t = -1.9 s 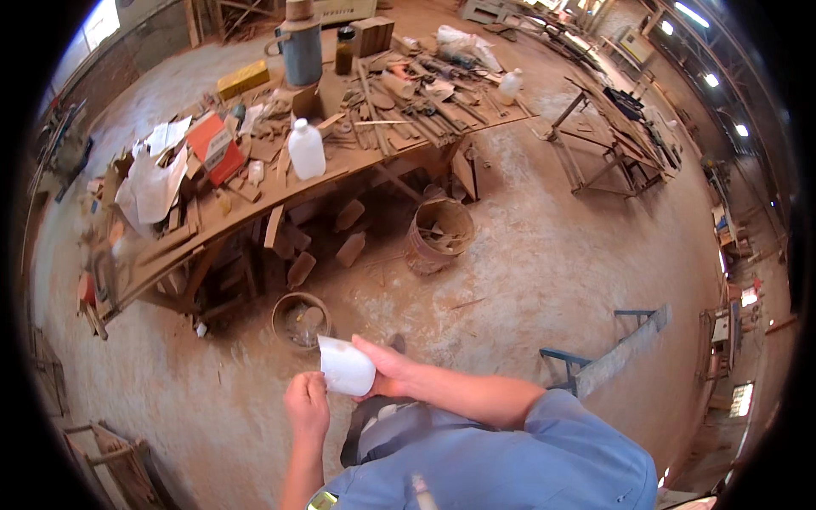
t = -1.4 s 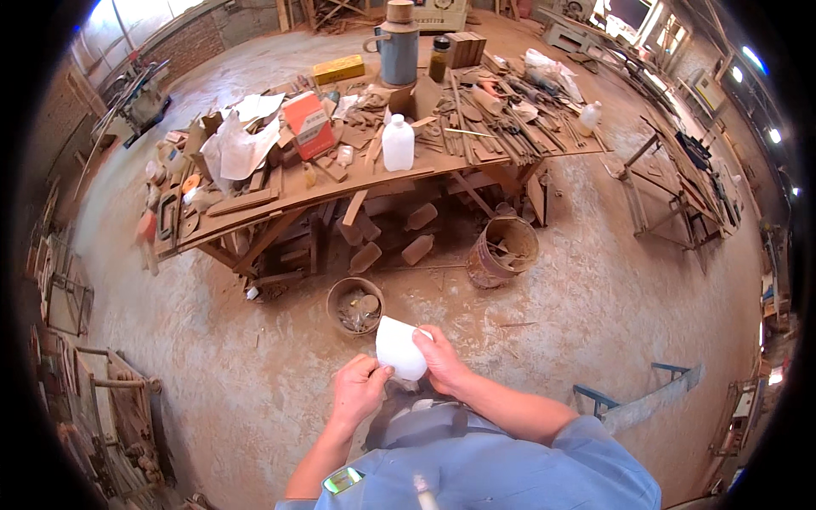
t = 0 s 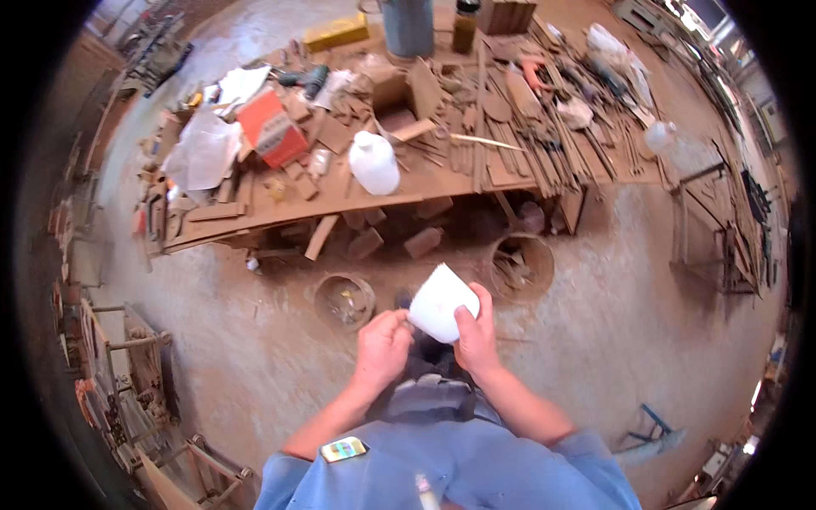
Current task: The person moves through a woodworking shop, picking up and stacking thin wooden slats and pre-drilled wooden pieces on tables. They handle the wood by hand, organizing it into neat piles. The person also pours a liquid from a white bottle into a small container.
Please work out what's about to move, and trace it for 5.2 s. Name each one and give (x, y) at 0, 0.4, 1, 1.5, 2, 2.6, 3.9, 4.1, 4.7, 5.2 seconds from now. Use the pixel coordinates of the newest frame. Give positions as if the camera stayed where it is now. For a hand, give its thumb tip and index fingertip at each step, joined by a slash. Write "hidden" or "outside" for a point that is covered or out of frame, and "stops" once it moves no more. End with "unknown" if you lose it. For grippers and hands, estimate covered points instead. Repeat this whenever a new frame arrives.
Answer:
small white plastic cup: (442, 303) (454, 253) (433, 217) (486, 212) (499, 221) (469, 212) (431, 170) (428, 167) stops
white plastic bottle: (374, 163) (374, 163) (374, 163) (374, 163) (374, 163) (374, 163) (374, 163) (374, 163) (369, 168) (322, 117)
white bottle cap: (363, 139) (363, 139) (363, 139) (363, 139) (363, 139) (363, 139) (363, 139) (363, 139) (349, 96) (334, 49)
left hand: (398, 327)/(412, 318) (420, 274)/(425, 269) (400, 243)/(403, 236) (427, 252)/(428, 252) (458, 255)/(459, 250) (438, 259)/(426, 261) (414, 187)/(409, 193) (414, 183)/(408, 190) (374, 267)/(367, 261) (277, 179)/(314, 164)
right hand: (457, 308)/(467, 286) (475, 259)/(480, 251) (456, 231)/(466, 228) (481, 225)/(493, 217) (498, 230)/(495, 221) (493, 212)/(474, 207) (519, 227)/(513, 227) (506, 215)/(504, 210) (366, 161)/(376, 143) (329, 59)/(353, 67)

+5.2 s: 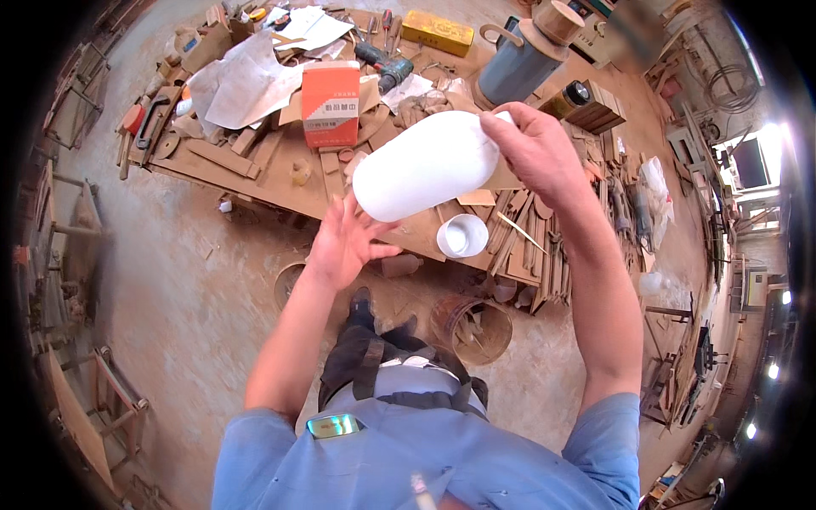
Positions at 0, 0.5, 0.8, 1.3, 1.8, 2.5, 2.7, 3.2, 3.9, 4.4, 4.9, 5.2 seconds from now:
white plastic bottle: (427, 164) (455, 220) (457, 263) (443, 288) (438, 309) (434, 307) (433, 309) (419, 292) (417, 285) (417, 284) (380, 271) (385, 281)
white bottle cap: (504, 121) (537, 200) hidden hidden hidden (505, 303) (508, 310) (502, 299) (497, 296) (499, 297) (512, 319) hidden
left hand: (338, 196)/(374, 187) (422, 273)/(377, 193) (383, 255)/(416, 241) (383, 273)/(403, 261) (386, 278)/(410, 281) (404, 324)/(386, 265) (384, 280)/(410, 288) (368, 270)/(383, 257) (374, 270)/(381, 241) (374, 268)/(381, 237) (340, 248)/(363, 235) (348, 255)/(372, 239)
right hand: (485, 120)/(490, 134) (545, 162)/(524, 194) (531, 216)/(524, 221) (510, 272)/(509, 268) (506, 301)/(508, 291) (506, 285)/(494, 300) (496, 305)/(501, 290) (495, 307)/(493, 287) (489, 311)/(484, 293) (492, 306)/(487, 295) (503, 301)/(497, 302) (485, 300)/(483, 289)

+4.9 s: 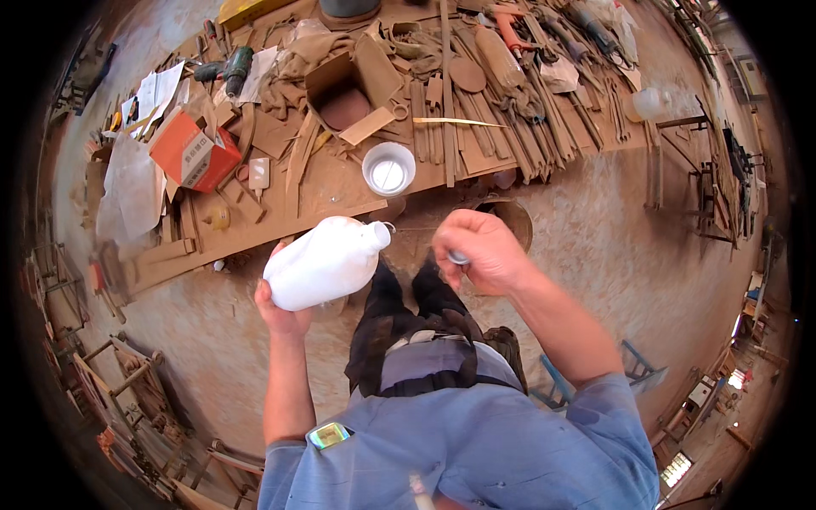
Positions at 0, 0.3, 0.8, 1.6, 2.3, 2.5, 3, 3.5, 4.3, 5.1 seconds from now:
white plastic bottle: (324, 263) (333, 270) (320, 288) (312, 237) (316, 196) (322, 189) (339, 175) (357, 172) (382, 165) (392, 160)
white bottle cap: (458, 256) hidden hidden hidden hidden hidden hidden (494, 275) (487, 275) (490, 268)
left hand: (259, 282)/(285, 243) (265, 285)/(291, 243) (265, 283)/(303, 251) (253, 250)/(279, 224) (282, 197)/(264, 182) (298, 189)/(269, 169) (330, 185)/(287, 148) (348, 188)/(314, 135) (358, 190)/(365, 119) (373, 185)/(375, 109)
right hand: (437, 238)/(436, 239) (412, 251)/(406, 237) (458, 236)/(457, 236) (479, 269)/(486, 269) (487, 270)/(492, 276) (486, 271)/(490, 272) (489, 269)/(488, 273) (484, 279)/(485, 276) (482, 282)/(485, 267) (483, 273)/(489, 267)

